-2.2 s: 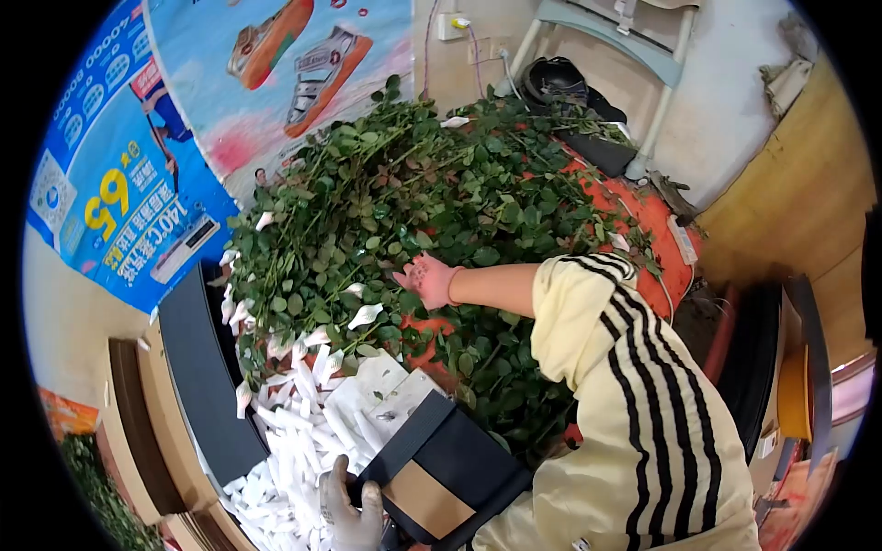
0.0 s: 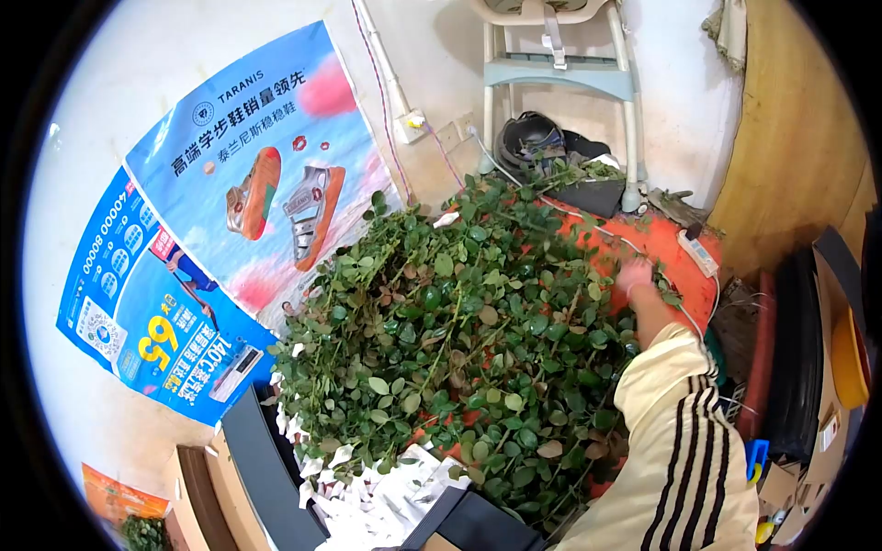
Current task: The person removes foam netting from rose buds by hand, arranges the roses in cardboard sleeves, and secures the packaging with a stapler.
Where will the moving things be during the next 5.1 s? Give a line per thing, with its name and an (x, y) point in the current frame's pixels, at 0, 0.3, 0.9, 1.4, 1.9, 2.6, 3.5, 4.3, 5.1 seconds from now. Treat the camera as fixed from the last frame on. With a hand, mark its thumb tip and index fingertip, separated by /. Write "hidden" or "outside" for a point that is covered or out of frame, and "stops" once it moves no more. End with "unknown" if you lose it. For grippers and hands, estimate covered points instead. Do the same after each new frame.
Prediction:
pink rose with leafy stem: (645, 280) (590, 192) (478, 155) (558, 27) (410, 43) (271, 424) (262, 395) (133, 387) (206, 303)
pink rose with leafy stem: (303, 494) (303, 494) (303, 494) (303, 494) (303, 494) (303, 494) (277, 466) hidden (223, 236)
left hand: outside outside outside outside outside outside (266, 483)/(259, 473) (312, 430)/(303, 423) (295, 417)/(289, 406)
right hand: (621, 271)/(626, 260) (584, 184)/(567, 175) (477, 141)/(489, 129) (570, 31)/(564, 20) (463, 2)/(467, 5) (279, 386)/(267, 396) (288, 365)/(265, 360) (149, 242)/(138, 237) (266, 266)/(238, 254)

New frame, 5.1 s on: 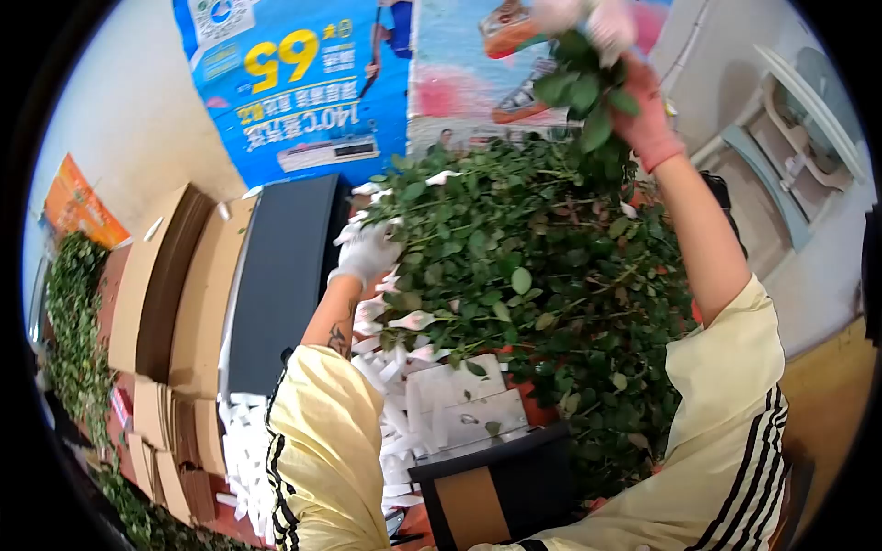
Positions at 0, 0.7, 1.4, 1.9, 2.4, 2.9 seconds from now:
pink rose with leafy stem: (606, 62) (470, 188) (823, 189) (483, 528) (493, 533) (501, 509)
pink rose with leafy stem: (562, 28) (431, 214) (434, 379) (438, 485) hidden hidden
pink rose with leafy stem: (379, 231) (405, 192) hidden hidden hidden hidden
left hand: (396, 244)/(393, 227) (409, 156)/(443, 167) (381, 326)/(385, 290) outside/(445, 532) (472, 550)/(475, 523) (475, 535)/(463, 522)
right hand: (587, 95)/(581, 58) (515, 193)/(492, 159) (839, 217)/(832, 192) (554, 485)/(545, 470) (557, 532)/(547, 517) (560, 510)/(546, 489)

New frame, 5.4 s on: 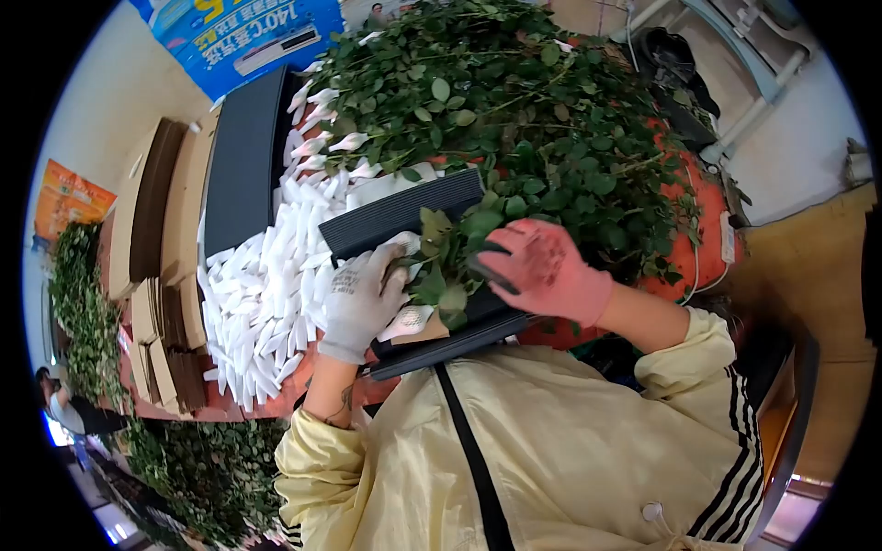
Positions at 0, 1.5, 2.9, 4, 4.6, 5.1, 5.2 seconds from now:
pink rose with leafy stem: hidden (477, 346) (416, 328) (410, 337) stops
pink rose with leafy stem: hidden (465, 293) (418, 299) (407, 314) (407, 308) stops
left hand: (402, 274)/(400, 250) (449, 301)/(448, 261) (384, 344)/(387, 328) (382, 300)/(374, 305) (383, 335)/(376, 317) (398, 320)/(403, 300) (399, 318)/(404, 298)
right hand: (500, 273)/(487, 251) (520, 320)/(515, 249) (490, 305)/(453, 273) (452, 343)/(435, 294) (460, 308)/(433, 280) (460, 339)/(443, 323) (455, 335)/(439, 319)

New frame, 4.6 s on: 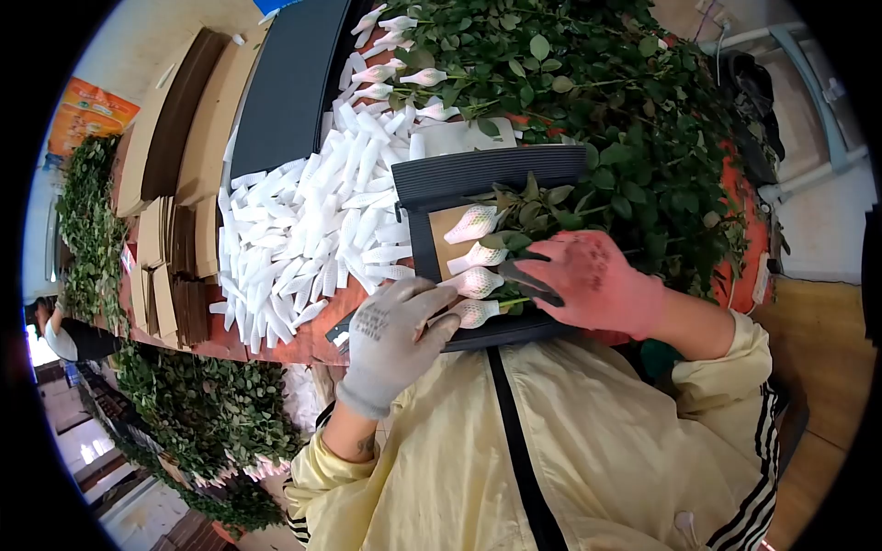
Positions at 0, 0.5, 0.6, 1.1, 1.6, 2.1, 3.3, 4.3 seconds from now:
left hand: (452, 313)/(447, 290) (467, 296)/(478, 274) (469, 294)/(480, 272) (437, 255)/(427, 247) (441, 242)/(430, 245) (447, 245)/(433, 239) (451, 325)/(442, 318) (478, 352)/(481, 323)
right hand: (539, 296)/(518, 260) (522, 325)/(508, 304) (521, 322)/(508, 301) (524, 315)/(499, 288) (527, 319)/(495, 292) (529, 323)/(498, 292) (514, 325)/(500, 293) (529, 320)/(518, 292)

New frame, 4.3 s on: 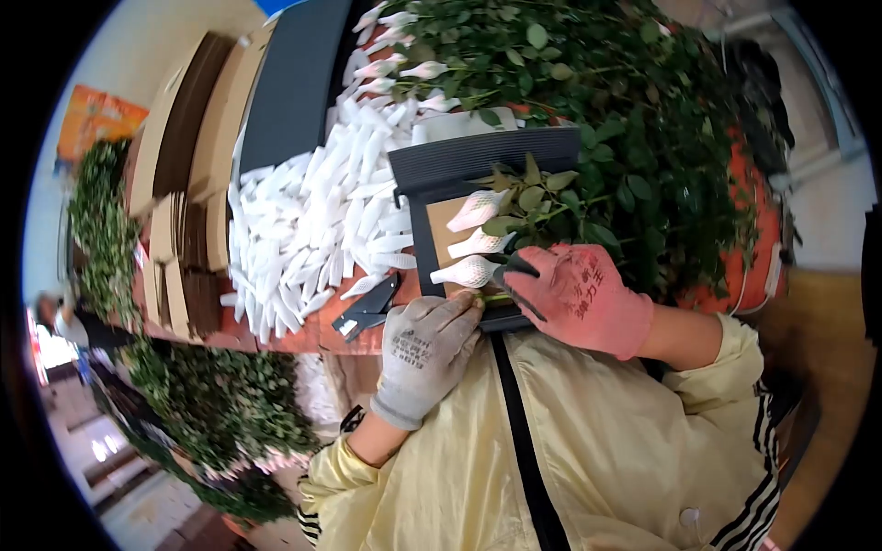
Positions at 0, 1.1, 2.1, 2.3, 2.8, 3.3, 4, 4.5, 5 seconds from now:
pink rose with leafy stem: (485, 242) (485, 242) (485, 242) (483, 232) (459, 247) (460, 245) hidden hidden hidden
pink rose with leafy stem: (480, 208) (480, 208) (480, 208) (480, 208) (480, 208) (480, 208) (480, 208) (486, 207) (498, 222)
left hand: (475, 336)/(477, 306) (433, 287)/(433, 269) (481, 311)/(475, 273) (479, 309)/(474, 275) (476, 315)/(475, 279) (429, 260)/(431, 245) (477, 301)/(469, 256) (497, 311)/(478, 252) (507, 320)/(477, 257)
right hand: (525, 304)/(514, 274) (513, 283)/(489, 258) (531, 280)/(513, 249) (526, 251)/(509, 217) (497, 260)/(482, 227) (500, 250)/(481, 225) (501, 254)/(487, 230) (523, 209)/(506, 190) (539, 225)/(523, 177)

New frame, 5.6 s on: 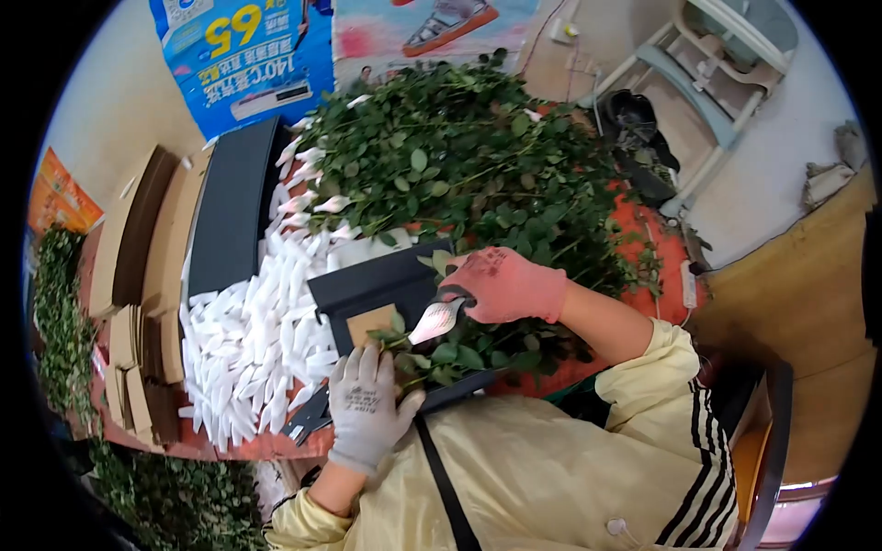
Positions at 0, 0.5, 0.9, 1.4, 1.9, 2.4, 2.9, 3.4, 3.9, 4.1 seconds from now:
pink rose with leafy stem: (441, 318) (772, 100) (379, 304) (375, 326) (369, 328) (370, 328) (363, 328) (363, 335) hidden hidden
left hand: (417, 396)/(385, 354) (417, 395)/(384, 354) (413, 393)/(381, 353) (414, 390)/(384, 349) (349, 343)/(345, 326) (350, 334)/(349, 325) (334, 342)/(333, 338) (347, 348)/(349, 323) (385, 345)/(380, 323) (383, 341)/(376, 322)
right hand: (472, 299)/(452, 288) (775, 94)/(778, 88) (443, 298)/(417, 276) (413, 329)/(388, 302) (411, 330)/(387, 314) (408, 332)/(389, 317) (405, 330)/(389, 315) (403, 331)/(386, 318) (400, 211)/(399, 206) (401, 206)/(400, 200)

